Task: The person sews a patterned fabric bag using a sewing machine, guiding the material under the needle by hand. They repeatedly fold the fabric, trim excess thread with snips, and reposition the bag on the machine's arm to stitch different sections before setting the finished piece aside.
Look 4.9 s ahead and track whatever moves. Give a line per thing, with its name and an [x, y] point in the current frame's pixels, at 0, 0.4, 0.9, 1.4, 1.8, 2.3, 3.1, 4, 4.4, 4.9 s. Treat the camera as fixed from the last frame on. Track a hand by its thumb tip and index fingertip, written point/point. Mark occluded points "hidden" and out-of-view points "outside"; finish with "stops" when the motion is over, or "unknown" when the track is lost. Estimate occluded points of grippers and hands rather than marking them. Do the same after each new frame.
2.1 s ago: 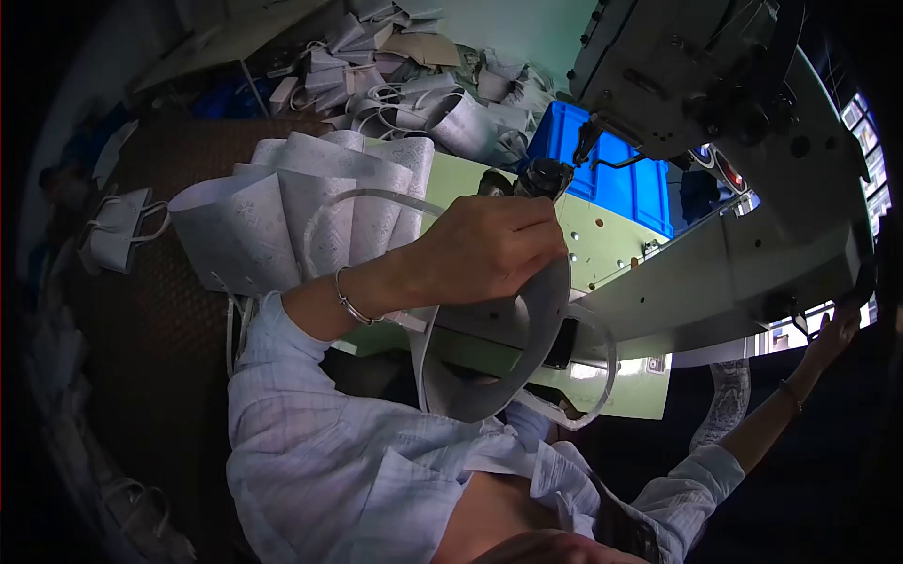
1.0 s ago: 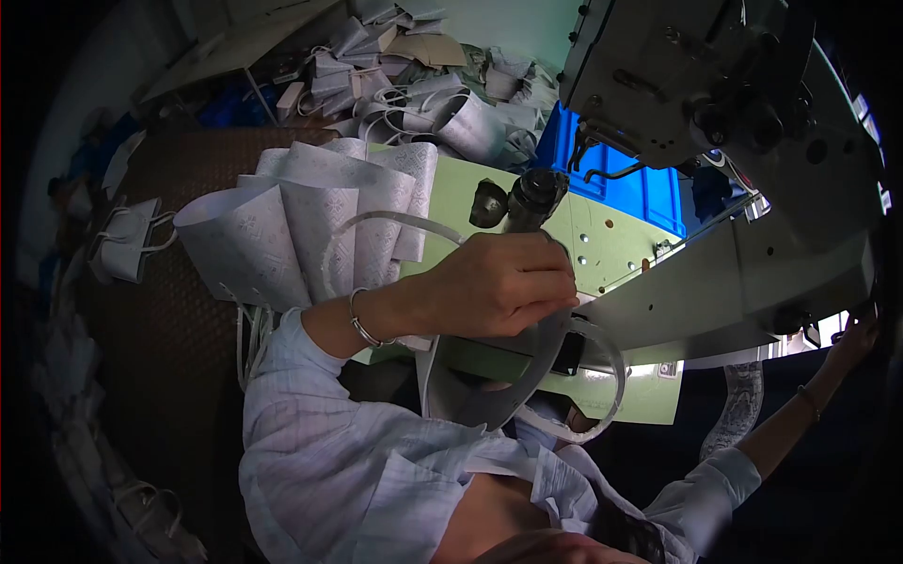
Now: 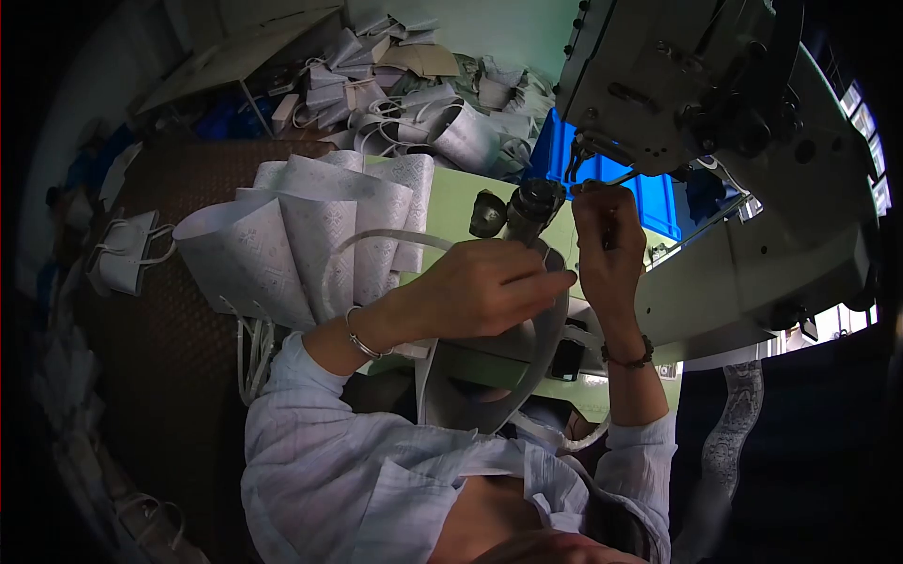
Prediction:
white patterned bag with handles: [494, 352] [496, 339] [496, 339] [496, 339] [496, 339] [496, 339] [508, 320] [510, 307] [522, 298] [530, 293]
round metal bobbin cover: [488, 216] [481, 208] [492, 182] [508, 174] [524, 187] [537, 202] stops
small dark thread snips: [610, 233] [614, 309] hidden hidden hidden hidden hidden hidden hidden [626, 251]
left hand: [531, 306]/[554, 293] [481, 246]/[490, 185] [502, 217]/[497, 160] [496, 207]/[503, 155] [517, 207]/[527, 160] [528, 267]/[530, 180] [448, 405]/[459, 397] [467, 396]/[477, 383] [480, 373]/[494, 365] [481, 357]/[492, 346]
right hand: [577, 207]/[581, 208] [608, 281]/[618, 284] [858, 330]/[865, 317] [845, 249]/[849, 240] [843, 261]/[848, 249] [854, 284]/[862, 275] [579, 239]/[585, 221] [564, 219]/[556, 192] [542, 215]/[531, 205] [589, 244]/[586, 236]

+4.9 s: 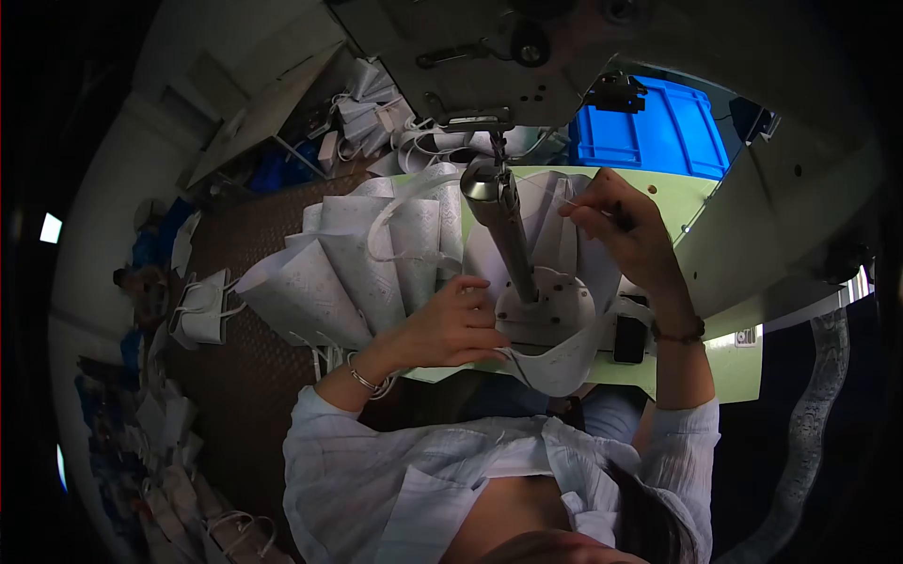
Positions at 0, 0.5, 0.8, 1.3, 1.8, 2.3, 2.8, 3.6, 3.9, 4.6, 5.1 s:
white patterned bag with handles: [550, 282] [488, 300] [509, 303] [519, 292] [525, 292] [518, 292] [514, 291] [523, 290] [532, 290] [534, 286] [542, 276]
small dark thread snips: [618, 217] hidden hidden hidden hidden hidden hidden hidden hidden hidden [557, 444]
left hand: [494, 358]/[501, 346] [460, 240]/[444, 233] [469, 193]/[453, 173] [481, 176]/[458, 154] [486, 174]/[462, 166] [480, 176]/[447, 197] [484, 171]/[450, 188] [492, 152]/[453, 177] [489, 140]/[467, 167] [491, 141]/[460, 169] [492, 134]/[483, 142]
right hand: [569, 220]/[567, 211] [568, 168]/[552, 157] [532, 158]/[538, 135] [533, 199]/[543, 188] [544, 185]/[538, 179] [547, 179]/[540, 176] [551, 176]/[542, 172] [558, 172]/[554, 170] [559, 161]/[546, 145] [530, 421]/[527, 423] [534, 418]/[537, 417]

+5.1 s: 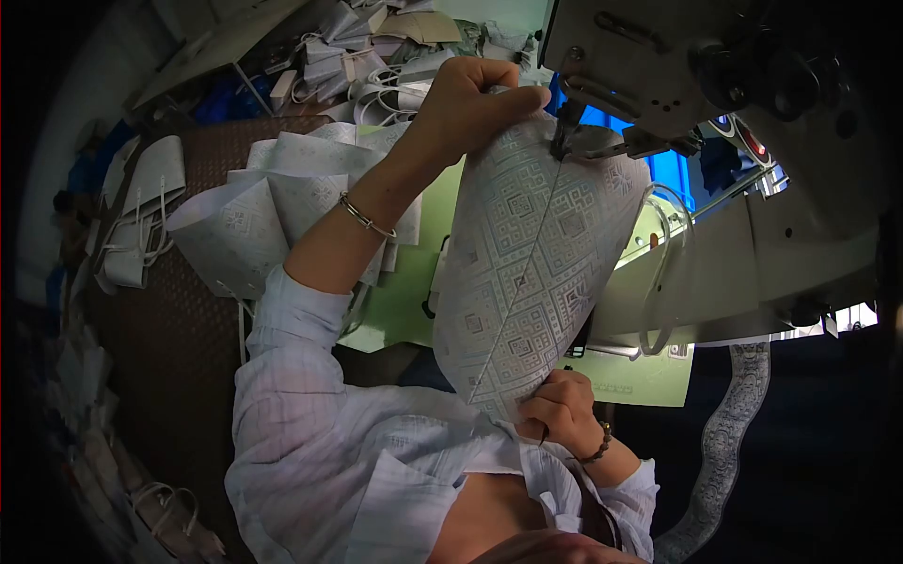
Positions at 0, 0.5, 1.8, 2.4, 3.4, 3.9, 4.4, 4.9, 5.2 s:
white patterned bag with handles: [533, 261] [557, 241] [536, 235] [538, 220] [540, 193] [540, 172] [543, 147] [549, 131] [543, 126]
small dark thread snips: [543, 433] [551, 421] [560, 428] [570, 417] [596, 369] [613, 330] [627, 293] [636, 259] [644, 239]
left hand: [536, 108]/[520, 113] [538, 81]/[510, 90] [450, 360]/[460, 366] [453, 346]/[463, 353] [467, 300]/[479, 301] [478, 271]/[488, 269] [489, 243]/[509, 238] [492, 217]/[512, 205] [498, 195]/[514, 183]
right hand: [517, 406]/[524, 405] [523, 389]/[529, 390] [535, 389]/[535, 394] [544, 374]/[544, 377] [567, 330]/[570, 326] [584, 312]/[583, 293] [602, 272]/[598, 257] [609, 246]/[606, 222] [611, 226]/[611, 205]

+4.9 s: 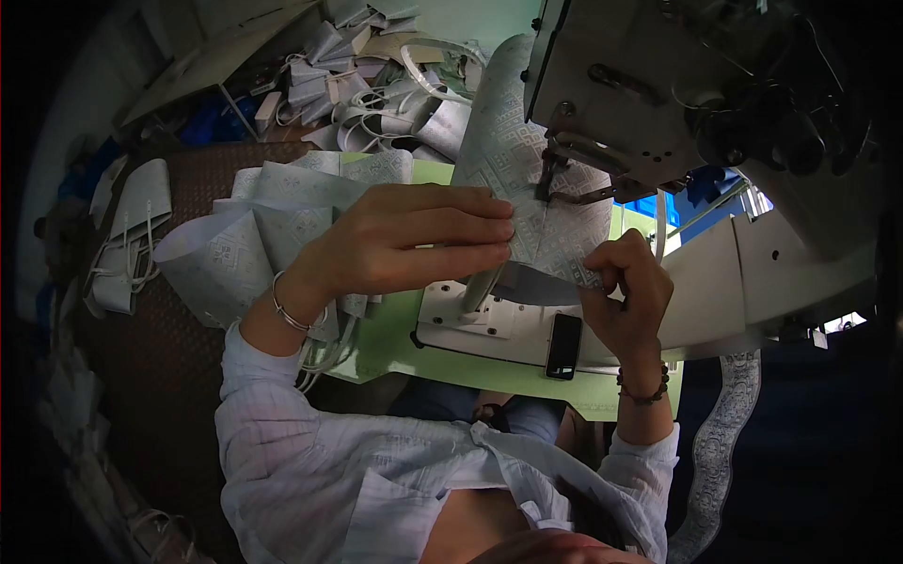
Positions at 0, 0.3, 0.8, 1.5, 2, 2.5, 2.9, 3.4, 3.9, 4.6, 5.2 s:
white patterned bag with handles: [533, 176] [528, 170] [522, 162] [552, 216] [480, 225] [624, 211] stops
white patterned bag with handles: [219, 268] [219, 268] [219, 268] [219, 268] [219, 268] [205, 344] hidden [483, 521] [498, 433] [491, 406] [494, 401]
small dark thread snips: [621, 296] [628, 277] [631, 238] [618, 230] hidden hidden hidden [647, 274] [632, 255] stops
left hand: [477, 266]/[497, 254] [483, 243]/[499, 231] [490, 205]/[512, 196] [486, 184]/[520, 175] [456, 233]/[468, 203] [207, 273]/[196, 265] [261, 380]/[266, 356] [512, 218]/[483, 216] [511, 200]/[490, 193] [509, 197]/[482, 191] [509, 182]/[477, 189]
right hand: [593, 283]/[590, 262] [595, 264]/[595, 245] [598, 223]/[604, 197] [594, 220]/[604, 192] [547, 255]/[555, 210] [525, 360]/[513, 344] [366, 380]/[358, 298] [591, 254]/[587, 263] [577, 238]/[580, 245] stops

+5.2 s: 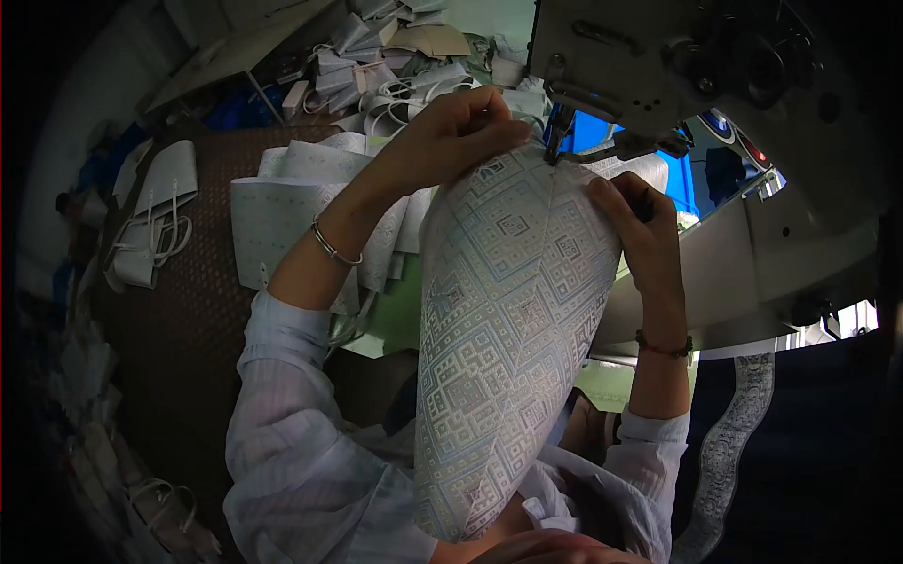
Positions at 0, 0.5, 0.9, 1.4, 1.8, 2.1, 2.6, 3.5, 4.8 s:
white patterned bag with handles: [638, 172] [632, 182] [644, 200] [405, 12] hidden hidden hidden hidden hidden
white patterned bag with handles: [508, 331] [503, 327] [503, 327] [503, 327] [493, 343] [489, 378] [445, 342] [484, 330] [498, 286]
left hand: [526, 135]/[498, 143] [565, 155]/[576, 139] [551, 163]/[556, 150] [390, 23]/outside [444, 534]/[497, 506] outside/[469, 512] [427, 404]/[448, 415] [418, 437]/[432, 454] [423, 387]/[438, 402]
right hand: [591, 188]/[592, 200] [620, 202]/[620, 171] [576, 178]/[567, 148] [558, 306]/[561, 299] [512, 300]/[495, 300] [554, 277]/[535, 274] [591, 375]/[613, 339] [509, 432]/[504, 444] [553, 396]/[551, 378]

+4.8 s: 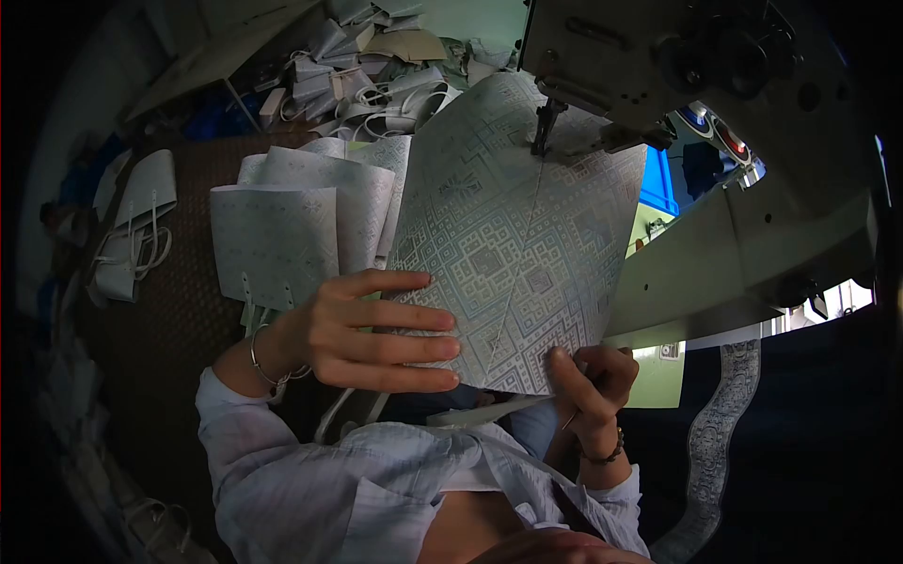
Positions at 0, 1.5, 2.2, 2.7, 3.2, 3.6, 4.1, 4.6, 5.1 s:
white patterned bag with handles: [511, 247] [530, 196] [519, 193] [518, 198] [533, 204] [544, 268] [525, 273] [508, 226] [392, 186]
small dark thread snips: hidden [618, 319] [624, 279] [628, 246] [625, 240] [620, 267] [617, 243] [641, 220] hidden
left hand: [428, 370]/[446, 383] [457, 247]/[484, 245] [465, 183]/[497, 185] [468, 157]/[509, 154] [470, 143]/[518, 138] [501, 273]/[525, 245] [463, 113]/[460, 120] [452, 130]/[473, 144] [356, 196]/[373, 190]
right hand: [554, 377]/[553, 355] [591, 293]/[587, 253] [621, 254]/[596, 209] [615, 231]/[599, 178] [615, 225]/[599, 174] [613, 261]/[593, 196] [616, 235]/[595, 181] [617, 195]/[604, 158] [612, 230]/[607, 234]

